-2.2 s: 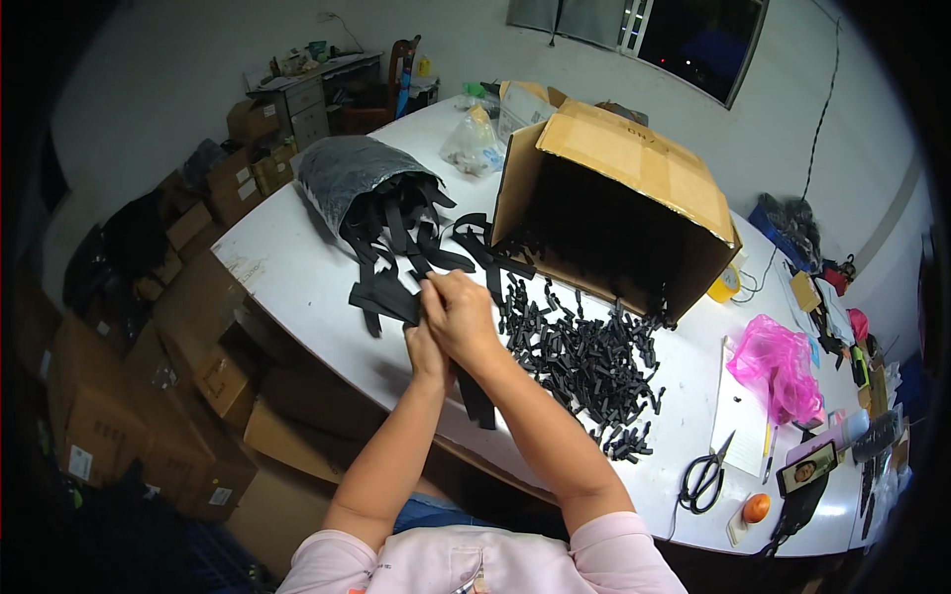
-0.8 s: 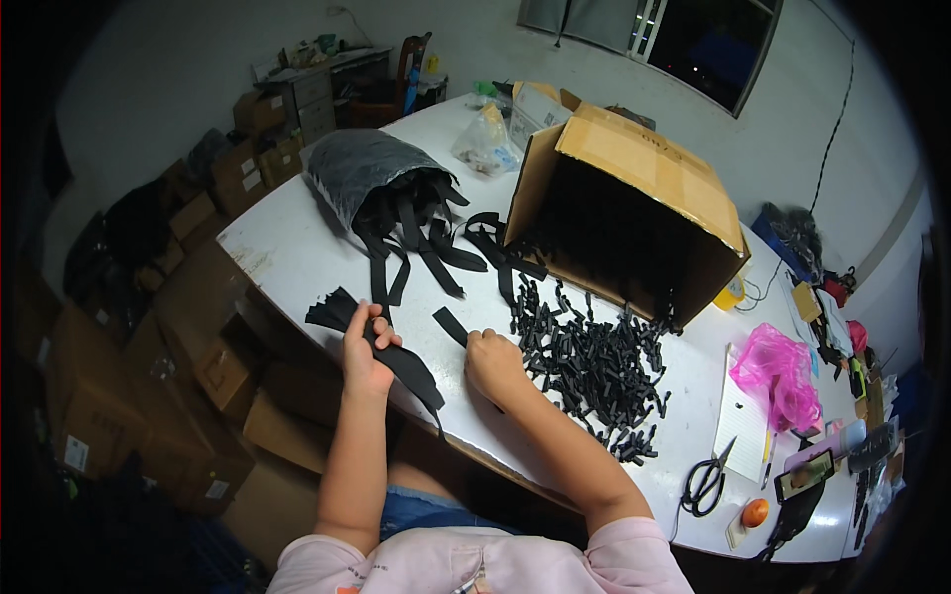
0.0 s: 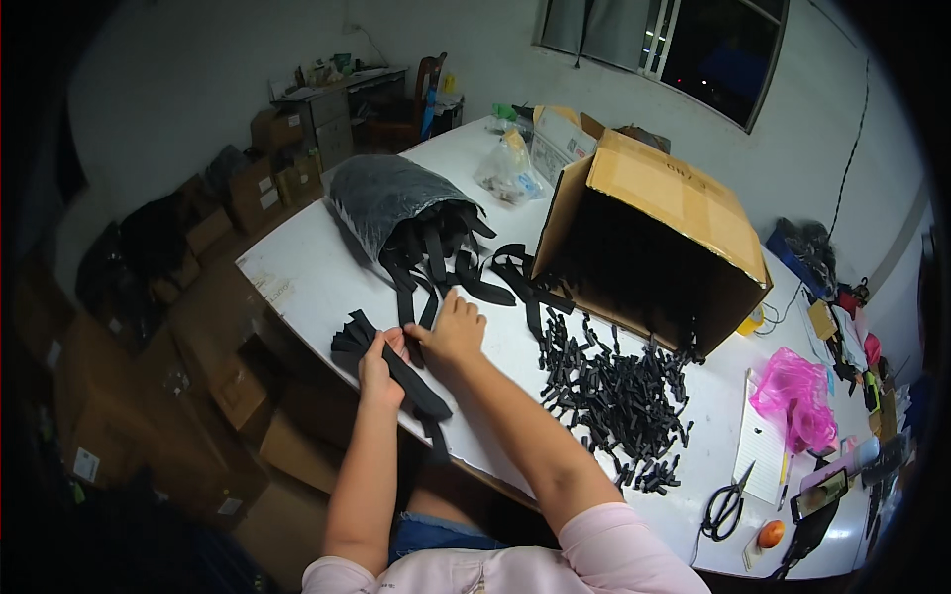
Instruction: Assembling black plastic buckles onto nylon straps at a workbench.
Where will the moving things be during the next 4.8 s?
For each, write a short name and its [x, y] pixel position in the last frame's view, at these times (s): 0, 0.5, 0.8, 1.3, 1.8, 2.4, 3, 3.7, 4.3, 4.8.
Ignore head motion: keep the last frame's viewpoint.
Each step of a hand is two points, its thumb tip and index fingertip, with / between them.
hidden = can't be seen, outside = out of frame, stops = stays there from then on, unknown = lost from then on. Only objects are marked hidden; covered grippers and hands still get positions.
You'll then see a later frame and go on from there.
bundle of black nylon straps: [389, 364] [407, 341] [430, 351] [434, 350] [459, 341] [454, 340] [440, 351] [432, 344] [454, 341] [551, 437]
black nylon strap: [441, 285] [429, 323] hidden hidden hidden hidden hidden hidden hidden hidden
black nylon strap: [483, 290] [483, 290] [483, 290] [474, 291] [469, 330] hidden hidden hidden hidden hidden
black nylon strap: [530, 304] [530, 304] [530, 304] [530, 304] [530, 304] [530, 304] [505, 295] hidden hidden hidden
left hand: [377, 330]/[397, 331] [416, 311]/[430, 315] [433, 319]/[436, 314] [437, 313]/[444, 313] [464, 302]/[464, 302] [441, 301]/[471, 303] [443, 306]/[455, 314] [437, 310]/[440, 311] [475, 336]/[482, 337] [565, 452]/[569, 456]
right hand: [413, 327]/[459, 290] [442, 352]/[440, 341] [488, 314]/[498, 297] [489, 306]/[490, 305] [486, 336]/[484, 332] [460, 318]/[462, 324] [506, 303]/[502, 302] [464, 292]/[480, 283] [487, 408]/[491, 398] [602, 447]/[601, 461]

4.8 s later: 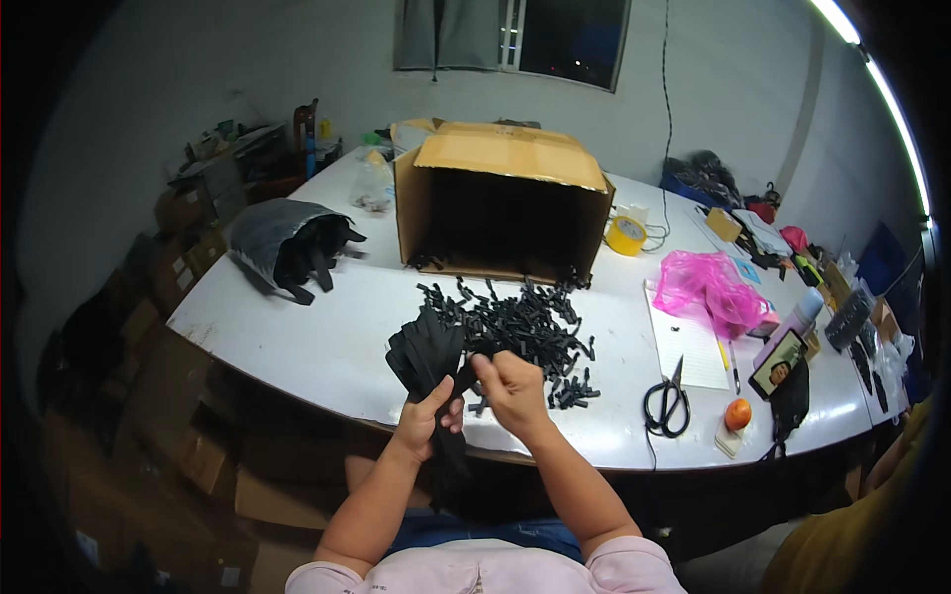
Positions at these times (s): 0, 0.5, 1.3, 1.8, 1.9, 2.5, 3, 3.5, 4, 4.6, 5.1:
bundle of black nylon straps: [431, 368] [439, 407] [493, 449] [491, 437] [486, 443] [445, 439] [475, 444] [447, 455] [439, 448] [448, 442] [464, 447]
black plastic buckle: hidden hidden hidden hidden hidden [535, 424] [535, 424] [535, 424] [538, 418] [542, 412] [506, 450]
left hand: [450, 380]/[459, 385] [469, 425]/[471, 414] [510, 483]/[508, 485] [515, 471]/[512, 458] [508, 473]/[507, 462] [486, 453]/[483, 435] [499, 468]/[509, 472] [494, 472]/[490, 466] [479, 464]/[478, 459] [485, 460]/[482, 450] [500, 465]/[502, 453]
right hand: [478, 363]/[487, 379] [477, 440]/[481, 406] [493, 437]/[491, 401] [526, 438]/[525, 425] [589, 409]/[589, 395] [481, 456]/[489, 419] [520, 448]/[530, 417] [504, 465]/[501, 465] [523, 427]/[523, 415] [533, 435]/[538, 427] [511, 459]/[512, 449]

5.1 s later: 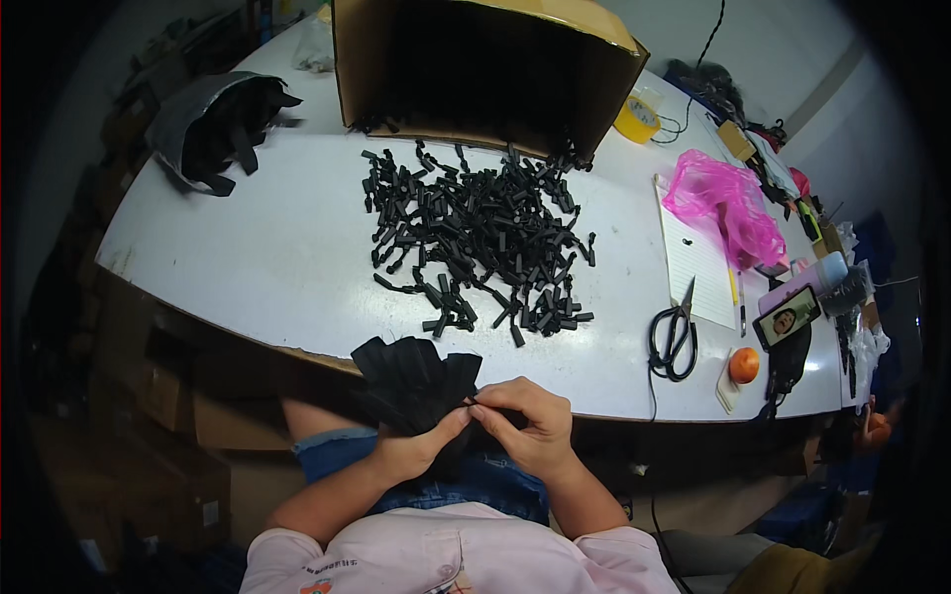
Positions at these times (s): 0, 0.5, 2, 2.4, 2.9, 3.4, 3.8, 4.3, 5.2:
bundle of black nylon straps: [416, 389] [398, 399] [403, 383] [382, 376] [356, 387] [358, 389] [406, 409] [385, 416] [407, 391]
black plastic buckle: hidden hidden hidden hidden hidden hidden [455, 404] [451, 409] [458, 384]
left hand: [465, 416]/[467, 397] [458, 416]/[462, 392] [446, 410]/[450, 400] [421, 391]/[432, 405] [406, 417]/[415, 417] [416, 405]/[414, 398] [457, 425]/[452, 413] [443, 421]/[442, 415] [454, 415]/[456, 404]
right hand: [480, 410]/[482, 398] [472, 414]/[477, 405] [452, 446]/[451, 420] [480, 477]/[482, 476] [433, 446]/[434, 445] [441, 331]/[455, 286] [461, 419]/[460, 413] [462, 413]/[457, 404] [474, 411]/[467, 395]

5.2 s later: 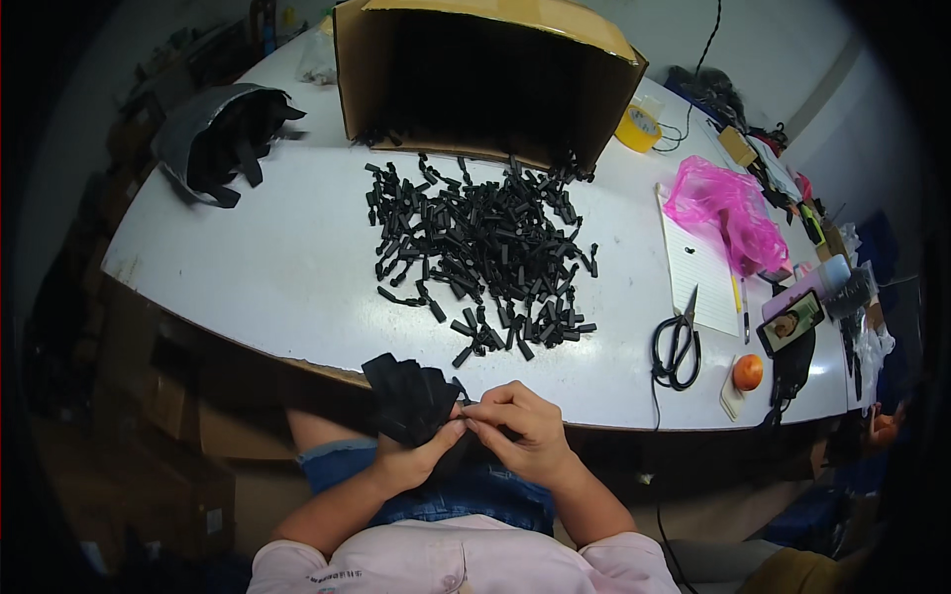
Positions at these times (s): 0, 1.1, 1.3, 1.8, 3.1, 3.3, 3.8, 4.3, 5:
bundle of black nylon straps: [412, 402] [426, 396] [408, 396] [396, 400] [383, 397] [414, 383] [399, 400] [402, 392] [410, 393]
black plastic buckle: [465, 353] [465, 353] [465, 353] [465, 353] [465, 353] [465, 353] [465, 353] [465, 353] [465, 397]
left hand: [458, 426]/[460, 415] [463, 424]/[463, 406] [463, 424]/[462, 403] [462, 425]/[457, 409] [447, 418]/[443, 414] [450, 414]/[450, 416] [455, 435]/[452, 417] [439, 409]/[446, 401] [462, 417]/[459, 403]
right hand: [477, 422]/[471, 406] [480, 421]/[470, 404] [478, 424]/[473, 402] [474, 423]/[474, 420] [454, 464]/[459, 449] [454, 437]/[457, 413] [466, 433]/[462, 432] [491, 356]/[493, 343] [483, 411]/[478, 398]

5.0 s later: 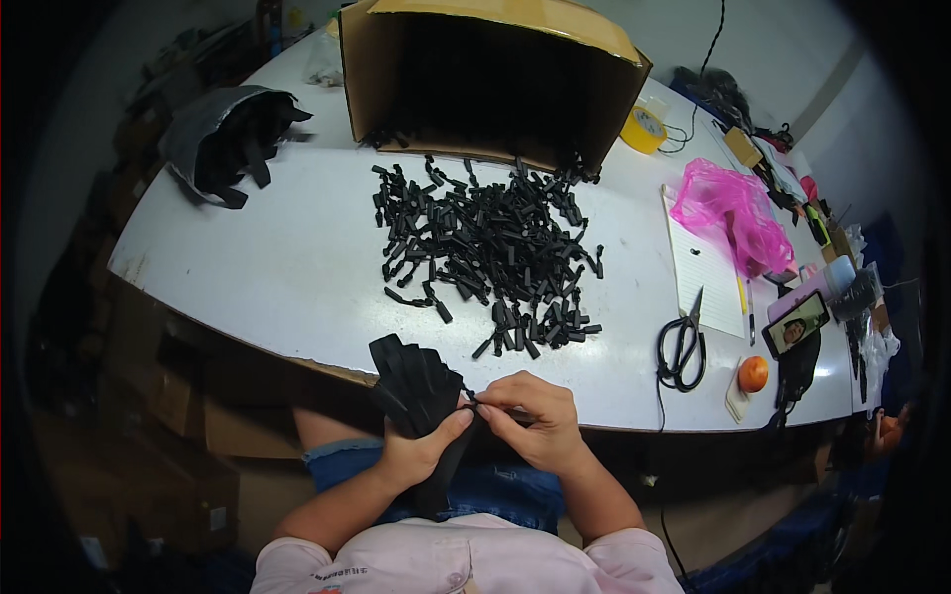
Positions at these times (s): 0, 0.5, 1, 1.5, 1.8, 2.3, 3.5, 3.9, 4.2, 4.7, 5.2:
bundle of black nylon straps: [416, 392] [421, 400] [417, 398] [406, 392] [410, 396] [407, 396] [419, 378] [439, 394] [413, 392] [425, 453] [412, 381]
black plastic buckle: [471, 396] [472, 398] [466, 391] [472, 411] [473, 417] [468, 409] hidden hidden hidden hidden hidden
left hand: [468, 416]/[465, 402] [467, 423]/[468, 406] [465, 421]/[466, 404] [461, 421]/[463, 402] [462, 424]/[466, 404] [463, 419]/[464, 403] [454, 409]/[458, 402] [469, 449]/[471, 414] [462, 442]/[454, 418] [471, 444]/[469, 430] [459, 407]/[459, 398]
right hand: [489, 410]/[484, 397] [493, 418]/[483, 406] [485, 415]/[476, 403] [479, 417]/[479, 416] [480, 420]/[484, 422] [472, 418]/[475, 415] [460, 445]/[468, 429] [454, 433]/[454, 411] [472, 429]/[478, 420] [477, 427]/[468, 427] [518, 340]/[522, 334]

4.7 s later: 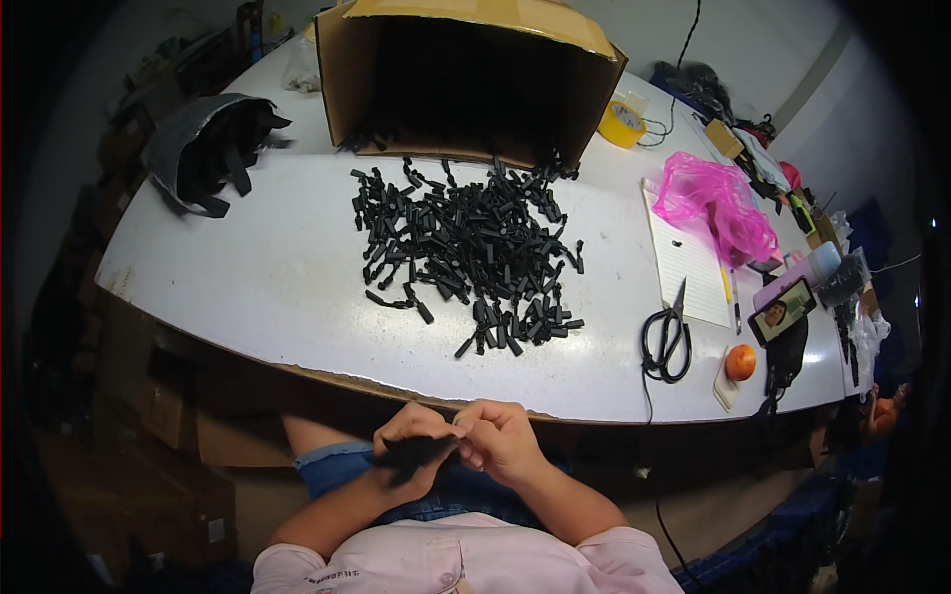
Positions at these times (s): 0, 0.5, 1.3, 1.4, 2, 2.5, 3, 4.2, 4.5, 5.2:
bundle of black nylon straps: [412, 454] [396, 383] [401, 389] [404, 391] [396, 395] [398, 389] [405, 396] [419, 389] [386, 396] [389, 382]
black plastic buckle: [465, 346] [465, 346] [501, 363] [478, 382] [455, 389] [459, 414] [461, 414] hidden hidden hidden
left hand: [457, 443]/[454, 429] [443, 407]/[443, 398] [452, 416]/[450, 404] [456, 417]/[453, 405] [453, 420]/[452, 399] [452, 421]/[452, 405] [456, 419]/[459, 403] [461, 433]/[457, 402] [442, 425]/[437, 409] [430, 407]/[430, 394]
right hand: [463, 426]/[454, 427] [500, 337]/[503, 332] [505, 381]/[507, 367] [486, 406]/[491, 388] [465, 425]/[461, 412] [470, 417]/[474, 419] [469, 419]/[473, 413] [453, 418]/[449, 401] [459, 429]/[454, 424] [478, 361]/[481, 358]

